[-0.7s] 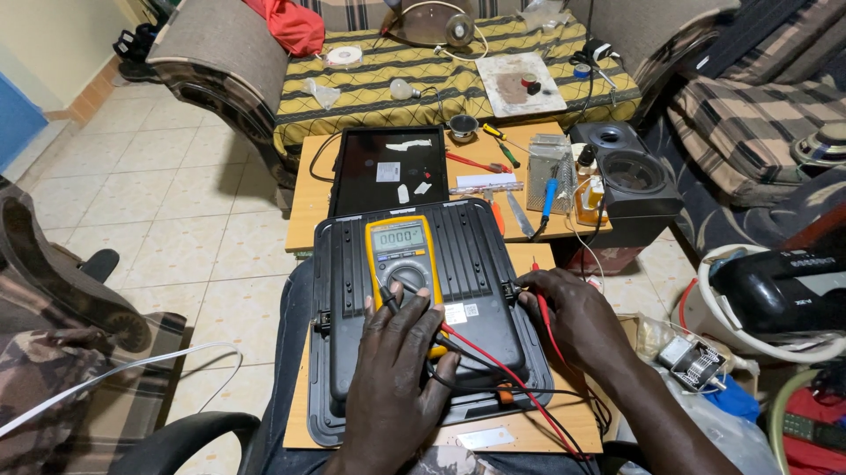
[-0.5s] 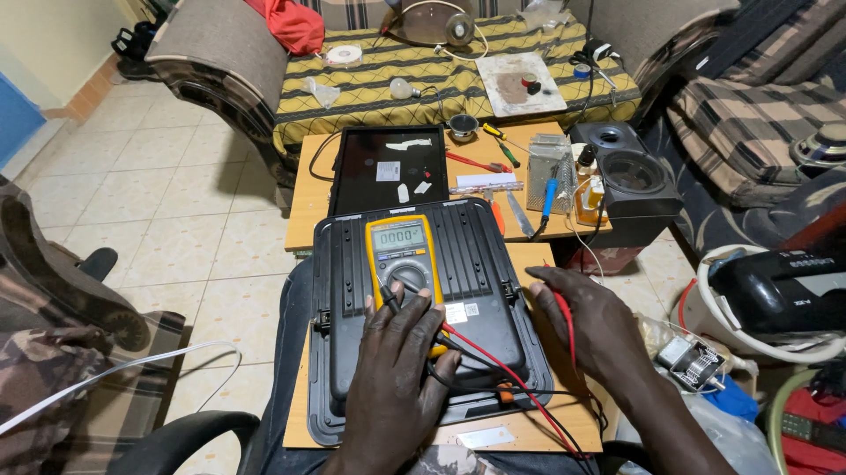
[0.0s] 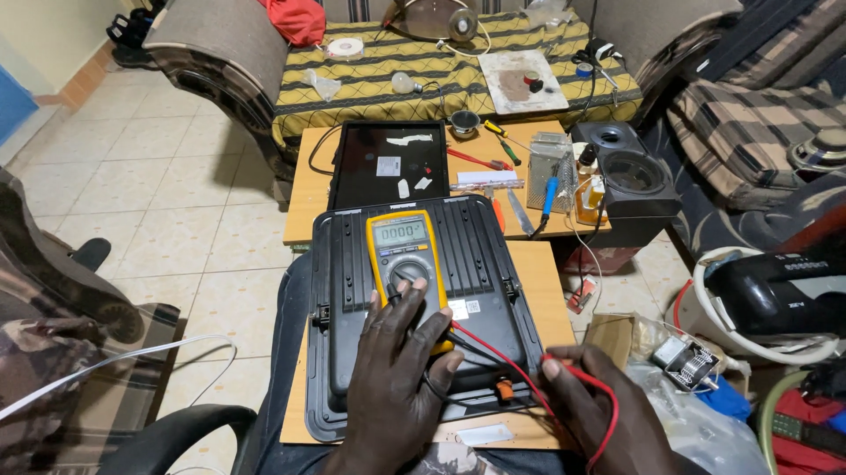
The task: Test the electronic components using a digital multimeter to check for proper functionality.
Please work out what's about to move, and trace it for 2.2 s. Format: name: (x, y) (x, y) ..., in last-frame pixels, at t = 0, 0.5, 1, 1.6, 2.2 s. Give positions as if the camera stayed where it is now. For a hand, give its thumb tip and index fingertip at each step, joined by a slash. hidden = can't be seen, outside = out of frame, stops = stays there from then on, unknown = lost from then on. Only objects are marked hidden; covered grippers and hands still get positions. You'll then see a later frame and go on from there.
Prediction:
red multimeter probe: (560, 364) (570, 374) (566, 380) (559, 389) (560, 381)
black multimeter probe: (394, 296) (493, 326) (486, 328) stops
left hand: (458, 358)/(445, 312) (520, 407)/(535, 352) (511, 390)/(503, 384) stops
right hand: (547, 357)/(540, 369) (572, 366)/(565, 376) (563, 371)/(558, 386) (546, 390)/(546, 395) (553, 376)/(549, 386)

